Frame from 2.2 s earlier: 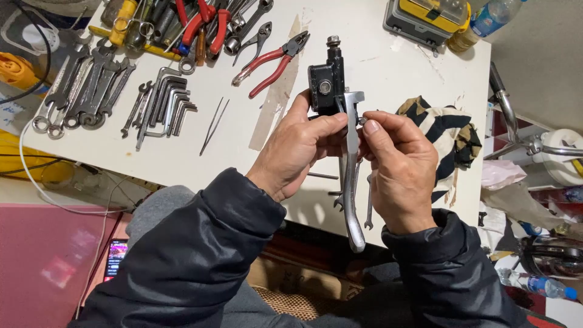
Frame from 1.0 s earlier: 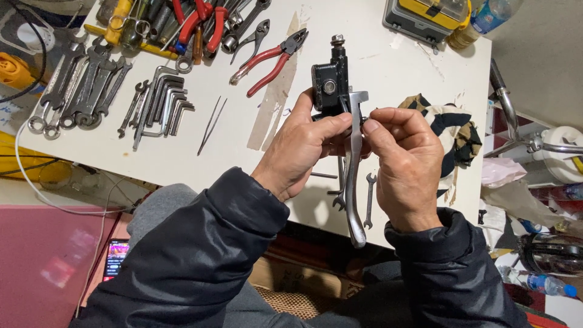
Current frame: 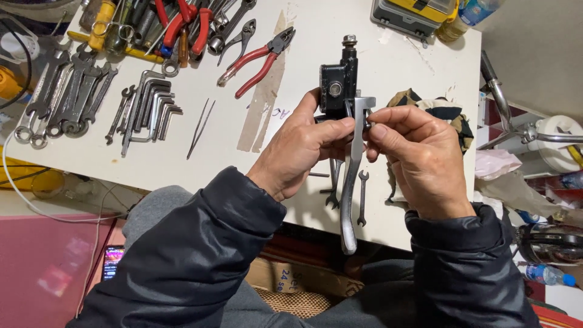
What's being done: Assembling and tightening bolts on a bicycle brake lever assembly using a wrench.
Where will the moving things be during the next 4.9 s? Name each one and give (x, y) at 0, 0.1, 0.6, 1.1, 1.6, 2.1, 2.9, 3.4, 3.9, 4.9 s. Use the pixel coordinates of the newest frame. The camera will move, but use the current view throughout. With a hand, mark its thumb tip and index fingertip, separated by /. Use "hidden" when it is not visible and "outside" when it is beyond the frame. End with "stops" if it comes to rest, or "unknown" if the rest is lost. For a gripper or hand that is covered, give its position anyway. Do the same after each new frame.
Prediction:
left hand: (354, 119)/(349, 104) (354, 120)/(350, 104) (354, 119)/(352, 100) (355, 122)/(324, 94) (357, 126)/(357, 102) stops
right hand: (372, 128)/(370, 122) (375, 128)/(370, 122) (377, 113)/(372, 150) (382, 122)/(374, 124) (377, 118)/(374, 151) (378, 128)/(373, 133) (385, 117)/(373, 129) (381, 121)/(374, 128) (377, 120)/(376, 151) (375, 126)/(370, 144)

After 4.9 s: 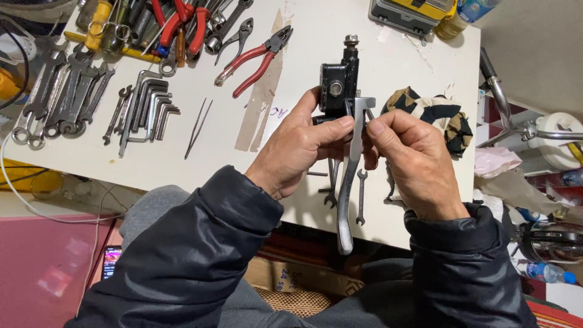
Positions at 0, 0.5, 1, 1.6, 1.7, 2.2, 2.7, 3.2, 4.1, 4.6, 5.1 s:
black brake master cylinder with silver lever: (351, 115) (335, 113) (334, 117) (335, 118) (334, 115) (314, 111) (325, 121) (329, 126) stops
left hand: (352, 118)/(353, 99) (342, 112)/(304, 70) (347, 127)/(302, 96) (339, 110)/(303, 93) (337, 108)/(301, 90) (314, 91)/(309, 85) (329, 100)/(328, 93) (329, 102)/(335, 98) (328, 99)/(330, 102) (331, 99)/(334, 104) (331, 99)/(336, 105)
right hand: (372, 124)/(367, 142) (339, 151)/(349, 126) (328, 155)/(339, 134) (333, 152)/(340, 123) (341, 144)/(340, 121) (360, 176)/(366, 179) (358, 196)/(367, 189) (372, 201)/(374, 188) (367, 191)/(368, 188) (344, 190)/(351, 193) (353, 190)/(357, 179)

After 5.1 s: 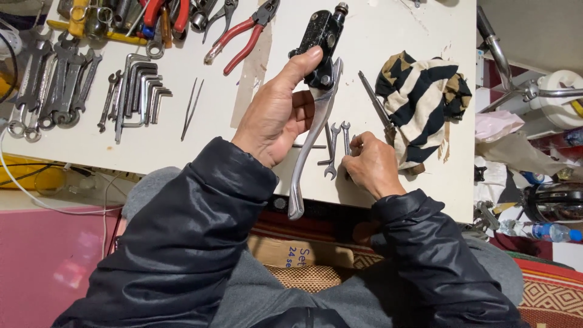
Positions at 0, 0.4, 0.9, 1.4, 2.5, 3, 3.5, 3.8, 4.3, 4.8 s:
black brake master cylinder with silver lever: (322, 87) (321, 87) (321, 87) (320, 88) (322, 86) (322, 88) (325, 87) (327, 89) (331, 92) (335, 96)
dark steel open-end wrench: (347, 149) (347, 149) (349, 150) (373, 124) (404, 107) (399, 110) (367, 119) (359, 127) (361, 133) (367, 133)
left hand: (318, 55)/(324, 63) (317, 54)/(322, 60) (317, 56)/(321, 62) (314, 56)/(323, 58) (316, 56)/(324, 63) (319, 54)/(325, 62) (322, 55)/(325, 62) (325, 58)/(327, 59) (329, 64)/(333, 69) (334, 69)/(340, 78)
right hand: (352, 159)/(355, 149) (347, 160)/(352, 152) (353, 159)/(351, 158) (368, 130)/(375, 130) (398, 110)/(404, 110) (397, 107)/(402, 110) (364, 129)/(365, 117) (357, 136)/(356, 123) (351, 137)/(351, 124) (357, 132)/(355, 118)

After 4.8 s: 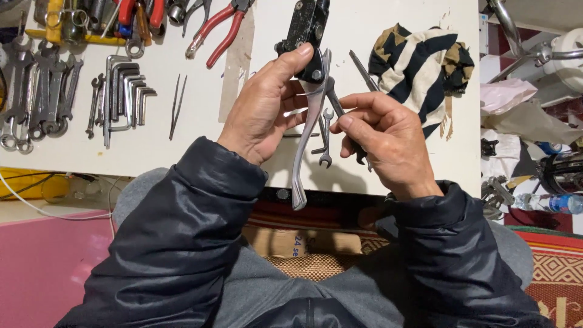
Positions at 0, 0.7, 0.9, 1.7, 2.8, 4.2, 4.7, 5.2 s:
black brake master cylinder with silver lever: (312, 82) (319, 87) (323, 89) (322, 88) (326, 73) (313, 65) (309, 64) (318, 69)
dark steel open-end wrench: (344, 120) (336, 126) (334, 129) (323, 131) (328, 127) (299, 126) (295, 133) (299, 137)
dark steel open-end wrench: (326, 138) (326, 138) (326, 138) hidden hidden hidden (345, 127) (379, 96)
left hand: (307, 53)/(317, 61) (314, 61)/(316, 68) (320, 62)/(319, 72) (324, 68)/(312, 57) (337, 89)/(315, 51) (321, 85)/(320, 68) (317, 88)/(322, 76) (326, 91)/(333, 89)
right hand: (341, 119)/(339, 104) (335, 125)/(336, 108) (335, 123)/(338, 112) (321, 127)/(327, 109) (329, 119)/(332, 97) (343, 154)/(347, 136) (343, 149)/(344, 131) (376, 96)/(372, 84)

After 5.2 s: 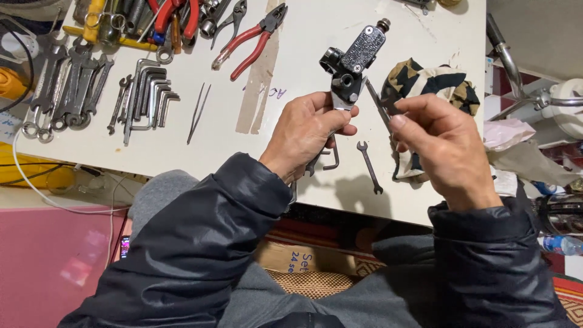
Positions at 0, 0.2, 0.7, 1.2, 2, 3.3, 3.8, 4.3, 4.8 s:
black brake master cylinder with silver lever: (344, 93) (351, 97) (360, 106) (354, 97) (360, 104) (361, 105) (352, 97) (361, 109) (361, 98)
dark steel open-end wrench: (319, 153) (319, 159) (318, 163) (317, 167) (315, 170) hidden (321, 161) (324, 162) (327, 163)
dark steel open-end wrench: (397, 123) (394, 128) (394, 129) (368, 138) (396, 138) (383, 146) (379, 137) (395, 139) (369, 143)
left hand: (350, 114)/(356, 113) (353, 118)/(355, 120) (356, 130)/(361, 127) (354, 120)/(358, 115) (359, 129)/(364, 125) (357, 131)/(363, 125) (354, 121)/(359, 118) (355, 136)/(365, 125) (360, 125)/(362, 124)
right hand: (395, 123)/(392, 111) (385, 125)/(377, 119) (389, 122)/(382, 119) (364, 139)/(360, 132) (384, 134)/(374, 139) (377, 135)/(377, 131) (370, 138)/(371, 136) (384, 131)/(378, 141) (371, 131)/(365, 136)

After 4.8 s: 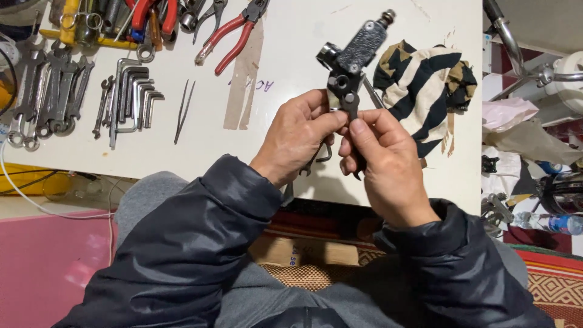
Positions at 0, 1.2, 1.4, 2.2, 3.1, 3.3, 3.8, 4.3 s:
black brake master cylinder with silver lever: (343, 88) (361, 113) (361, 113) (361, 115) (334, 89) (342, 97) (352, 108) (345, 96)
dark steel open-end wrench: (312, 159) hidden hidden hidden (303, 164) (302, 170) stops
dark steel open-end wrench: (354, 135) (390, 131) (390, 131) (391, 134) (380, 130) (388, 132) (380, 138) (357, 142)
left hand: (343, 116)/(346, 116) (340, 147)/(346, 145) (342, 144)/(352, 141) (344, 148)/(353, 146) (343, 111)/(344, 110) (342, 121)/(349, 117) (346, 133)/(355, 129) (344, 129)/(347, 122)
right hand: (355, 123)/(349, 128) (381, 137)/(375, 127) (380, 137)/(376, 130) (382, 139)/(381, 132) (370, 131)/(370, 128) (373, 128)/(363, 133) (369, 132)/(361, 145) (361, 127)/(349, 131)

